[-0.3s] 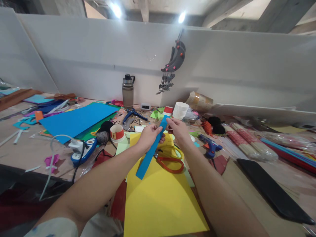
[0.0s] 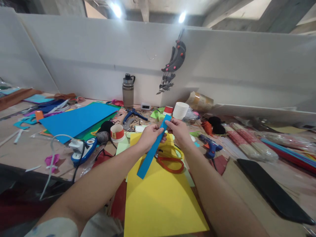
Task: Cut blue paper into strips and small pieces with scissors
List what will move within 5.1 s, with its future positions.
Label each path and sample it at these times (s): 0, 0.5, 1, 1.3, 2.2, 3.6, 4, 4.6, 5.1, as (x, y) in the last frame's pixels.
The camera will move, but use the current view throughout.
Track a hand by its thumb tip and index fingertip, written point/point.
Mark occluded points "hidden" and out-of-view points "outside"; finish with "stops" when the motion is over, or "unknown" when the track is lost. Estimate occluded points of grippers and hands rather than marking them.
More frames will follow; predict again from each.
long blue paper strip: (154, 148) (162, 153) (168, 159) (167, 158) (163, 156) (162, 149) stops
left hand: (164, 128)/(163, 131) (167, 133)/(167, 133) (170, 137)/(171, 136) (169, 138)/(171, 136) (165, 127)/(162, 131) (158, 120)/(156, 124) (159, 121)/(155, 124) (156, 120)/(155, 123) (156, 118)/(153, 122)
right hand: (165, 121)/(167, 125) (165, 122)/(169, 126) (165, 127)/(168, 130) (165, 127)/(169, 129) (163, 124)/(168, 128) (157, 127)/(162, 128) (157, 126)/(162, 129) (156, 127)/(160, 129) (155, 128)/(159, 132)

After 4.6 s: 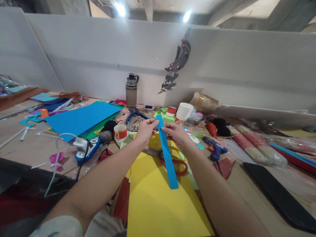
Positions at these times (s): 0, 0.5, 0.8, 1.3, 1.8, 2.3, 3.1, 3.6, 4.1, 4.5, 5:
long blue paper strip: (166, 152) (165, 150) (166, 150) (167, 152) (169, 150) (168, 149) (148, 141) (142, 130) (148, 143) (149, 139) (151, 142)
red and yellow handled scissors: (163, 157) (163, 157) (163, 157) (163, 157) (163, 157) (163, 157) (161, 155) (170, 152) (170, 126) (169, 131) (168, 131)
left hand: (160, 120)/(158, 123) (160, 119)/(157, 122) (159, 118)/(157, 121) (160, 120)/(158, 123) (160, 123)/(158, 122) (161, 126)/(161, 131) (150, 111)/(150, 114) (138, 98)/(140, 100) (156, 111)/(155, 111) (154, 110)/(153, 112) (157, 112)/(154, 114)
right hand: (160, 128)/(164, 130) (159, 129)/(163, 132) (160, 129)/(163, 132) (160, 127)/(164, 132) (163, 124)/(166, 128) (164, 123)/(167, 128) (175, 161)/(163, 152) (172, 156)/(167, 145) (162, 127)/(163, 122) (161, 132)/(162, 131) (162, 132)/(162, 130)

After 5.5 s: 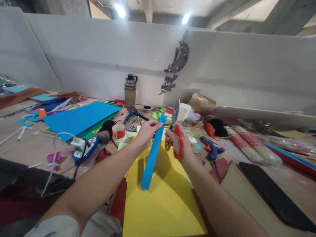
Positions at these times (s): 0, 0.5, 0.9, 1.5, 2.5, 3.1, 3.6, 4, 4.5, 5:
long blue paper strip: (154, 152) (146, 160) (153, 160) (147, 142) (142, 142) (139, 144) (143, 141) (142, 140) (144, 142) (151, 163)
red and yellow handled scissors: (175, 128) (172, 131) (179, 128) (175, 132) (172, 138) (174, 134) (169, 137) (169, 142) (170, 147) (170, 147)
small blue paper piece: hidden hidden hidden hidden hidden (154, 131) (154, 131) (154, 131) (154, 127) (165, 124)
left hand: (164, 122)/(160, 126) (162, 139)/(157, 141) (170, 138)/(166, 140) (155, 124)/(155, 126) (157, 129)/(156, 130) (153, 124)/(152, 125) (148, 123)/(150, 121) (148, 122)/(148, 121) (154, 124)/(151, 125) (159, 135)/(155, 137)
right hand: (165, 128)/(170, 127) (164, 133)/(168, 128) (170, 130)/(174, 124) (167, 132)/(169, 131) (164, 141)/(168, 145) (165, 135)/(170, 139) (169, 138)/(172, 137) (168, 137)/(171, 138) (157, 130)/(159, 128) (165, 125)/(166, 127)

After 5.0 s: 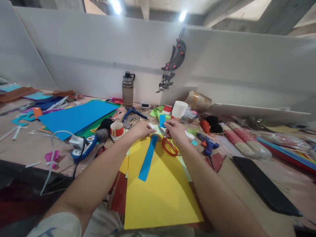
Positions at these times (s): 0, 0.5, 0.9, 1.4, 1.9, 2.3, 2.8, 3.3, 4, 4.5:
red and yellow handled scissors: (168, 143) (167, 140) (166, 138) (172, 137) (163, 132) (162, 134) stops
small blue paper piece: (162, 121) (151, 117) (150, 116) (148, 115) (146, 111) (148, 112) stops
left hand: (157, 132)/(153, 134) (154, 115)/(149, 118) (153, 113)/(149, 116) (151, 113)/(148, 115) (148, 110)/(145, 112) (150, 111)/(146, 114) stops
right hand: (163, 123)/(164, 124) (165, 133)/(167, 132) (167, 141)/(169, 140) (173, 138)/(172, 131) (159, 136)/(158, 132) (158, 137)/(157, 137) (158, 138)/(158, 140) (158, 138)/(157, 139) (159, 139)/(159, 141) (159, 140)/(159, 143)

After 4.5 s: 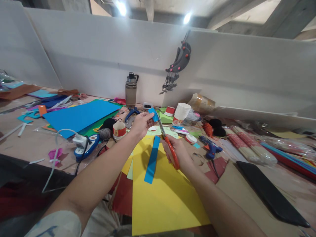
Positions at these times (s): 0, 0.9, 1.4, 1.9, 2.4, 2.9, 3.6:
small blue paper piece: (153, 115) (154, 113) (155, 115) (155, 115) (155, 115) (158, 119) (160, 120)
left hand: (154, 113)/(151, 115) (155, 110)/(152, 114) (157, 116)/(153, 115) (157, 116)/(153, 115) (156, 114)/(153, 115) (160, 118)/(157, 118) (163, 120)/(160, 120)
right hand: (162, 142)/(161, 144) (162, 140)/(161, 137) (162, 139)/(161, 139) (162, 139)/(162, 140) (160, 140)/(162, 143) (164, 139)/(165, 138) (162, 140)/(165, 140)

